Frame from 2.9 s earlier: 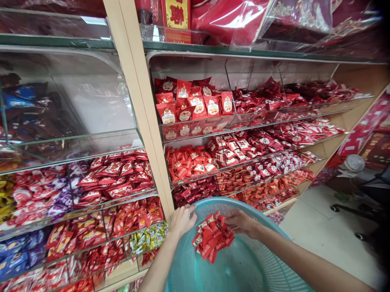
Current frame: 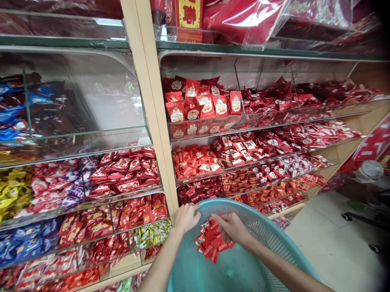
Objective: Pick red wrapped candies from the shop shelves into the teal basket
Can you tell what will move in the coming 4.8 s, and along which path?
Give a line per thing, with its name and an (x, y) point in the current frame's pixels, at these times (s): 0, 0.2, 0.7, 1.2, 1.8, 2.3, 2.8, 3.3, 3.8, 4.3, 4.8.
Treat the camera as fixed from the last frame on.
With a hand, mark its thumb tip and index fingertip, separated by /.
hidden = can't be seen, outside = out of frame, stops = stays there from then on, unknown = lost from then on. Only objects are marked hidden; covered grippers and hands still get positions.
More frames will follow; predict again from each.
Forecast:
teal plastic basket: (238, 261) (237, 261) (235, 257) (238, 263) (238, 261) (239, 257) (236, 252) (241, 258) (243, 262) stops
red wrapped candy: hidden hidden (187, 170) (206, 193) (222, 218) hidden hidden hidden hidden hidden hidden
red wrapped candy: hidden hidden hidden hidden hidden hidden (191, 165) (195, 161) (230, 203) (201, 244) (200, 241)
right hand: (214, 215)/(223, 232) (201, 187)/(207, 198) (187, 167)/(192, 172) (217, 190)/(221, 200) (225, 215)/(233, 225) (224, 201)/(237, 212) (189, 168)/(193, 161) (194, 167)/(198, 162) (232, 207)/(239, 207) (208, 251)/(207, 246) (201, 243)/(198, 238)

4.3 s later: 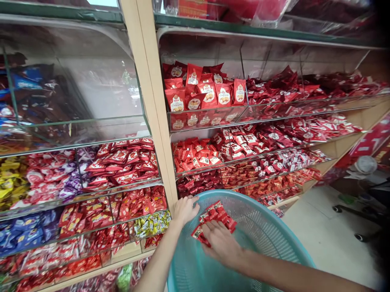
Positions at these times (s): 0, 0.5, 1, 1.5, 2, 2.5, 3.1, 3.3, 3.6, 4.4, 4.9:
teal plastic basket: (241, 253) (240, 251) (240, 249) (238, 247) (237, 248) (239, 252) (241, 251) (241, 252) (240, 249) (234, 246) (237, 255)
red wrapped candy: hidden hidden hidden (199, 158) (200, 154) (205, 225) (200, 255) (198, 248) (197, 244) hidden hidden
red wrapped candy: hidden hidden hidden hidden hidden hidden hidden hidden hidden (183, 153) (200, 190)
right hand: (206, 241)/(205, 236) (199, 234)/(196, 229) (194, 235)/(196, 226) (198, 160)/(201, 165) (201, 153)/(202, 157) (207, 218)/(207, 224) (198, 249)/(195, 244) (203, 259)/(194, 255) (199, 260)/(193, 253) (181, 150)/(184, 157) (212, 187)/(214, 200)

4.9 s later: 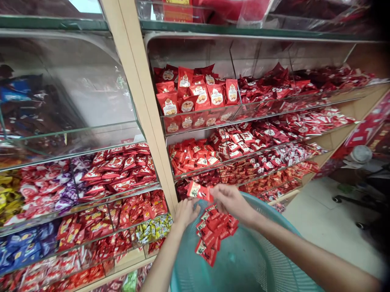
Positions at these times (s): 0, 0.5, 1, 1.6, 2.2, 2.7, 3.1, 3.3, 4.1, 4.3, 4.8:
teal plastic basket: (241, 255) (244, 256) (243, 256) (244, 256) (242, 253) (243, 253) (242, 251) (238, 248) (242, 252) stops
red wrapped candy: (200, 192) (201, 257) (204, 257) (202, 260) (205, 251) hidden hidden hidden hidden hidden hidden
red wrapped candy: hidden hidden hidden hidden hidden hidden hidden (175, 158) (208, 198) (210, 214) (210, 220)
right hand: (211, 189)/(214, 202) (209, 254)/(211, 263) (210, 260)/(210, 260) (209, 270)/(211, 275) (206, 246)/(209, 253) unknown

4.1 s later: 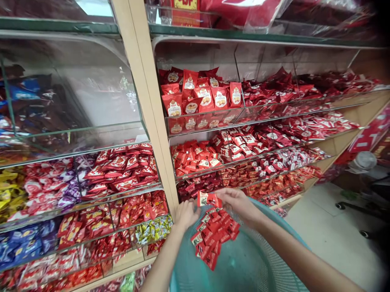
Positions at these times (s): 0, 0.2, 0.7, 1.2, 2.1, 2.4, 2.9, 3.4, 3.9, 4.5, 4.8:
teal plastic basket: (243, 256) (244, 257) (244, 258) (240, 251) (237, 248) (241, 253) (243, 257) (243, 257) (240, 249) (230, 227) (224, 213)
red wrapped candy: (209, 200) (211, 216) (210, 222) hidden hidden hidden hidden hidden hidden hidden hidden
red wrapped candy: hidden hidden hidden hidden (196, 151) (204, 166) (213, 214) (212, 214) hidden hidden hidden
right hand: (218, 193)/(215, 196) (217, 210)/(218, 213) (209, 229)/(212, 227) (208, 177)/(207, 179) (197, 151)/(200, 155) (214, 166)/(214, 170) (219, 213)/(219, 211) (215, 216)/(216, 219) (214, 195)/(211, 197) (180, 158)/(182, 160) (182, 160)/(182, 161)

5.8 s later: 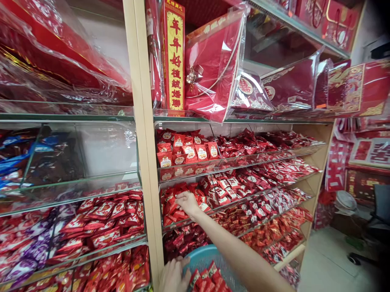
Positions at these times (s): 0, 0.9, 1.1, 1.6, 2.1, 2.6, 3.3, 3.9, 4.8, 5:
teal plastic basket: (230, 277) outside outside outside outside outside outside outside outside outside
red wrapped candy: (179, 197) (209, 267) hidden hidden hidden hidden hidden hidden hidden hidden
red wrapped candy: hidden hidden hidden hidden hidden (178, 204) (209, 267) outside outside outside
right hand: (173, 201)/(176, 199) (218, 267)/(219, 268) (214, 273)/(218, 277) (214, 251)/(218, 260) (176, 207)/(181, 210) (178, 204)/(181, 209) (215, 259)/(222, 263) outside outside outside

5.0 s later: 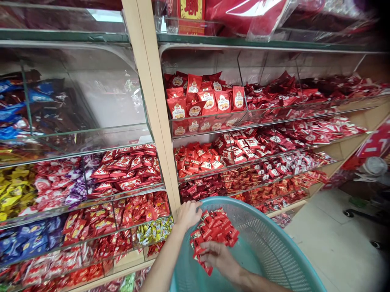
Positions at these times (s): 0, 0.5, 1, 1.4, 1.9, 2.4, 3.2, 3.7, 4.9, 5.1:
teal plastic basket: (244, 259) (240, 253) (234, 246) (235, 247) (242, 260) (244, 259) (239, 254) (236, 249) (243, 255) (242, 251)
red wrapped candy: hidden hidden hidden (184, 154) (212, 201) (202, 234) hidden hidden hidden hidden
red wrapped candy: hidden hidden hidden hidden hidden hidden hidden (189, 161) (206, 225) (201, 223)
right hand: (202, 257)/(200, 248) (210, 226)/(210, 230) (183, 155)/(181, 145) (184, 155)/(183, 147) (214, 207)/(211, 192) (206, 241)/(202, 232) (200, 203)/(206, 206) (184, 165)/(191, 160) (207, 230)/(207, 218) (202, 228)/(203, 217)

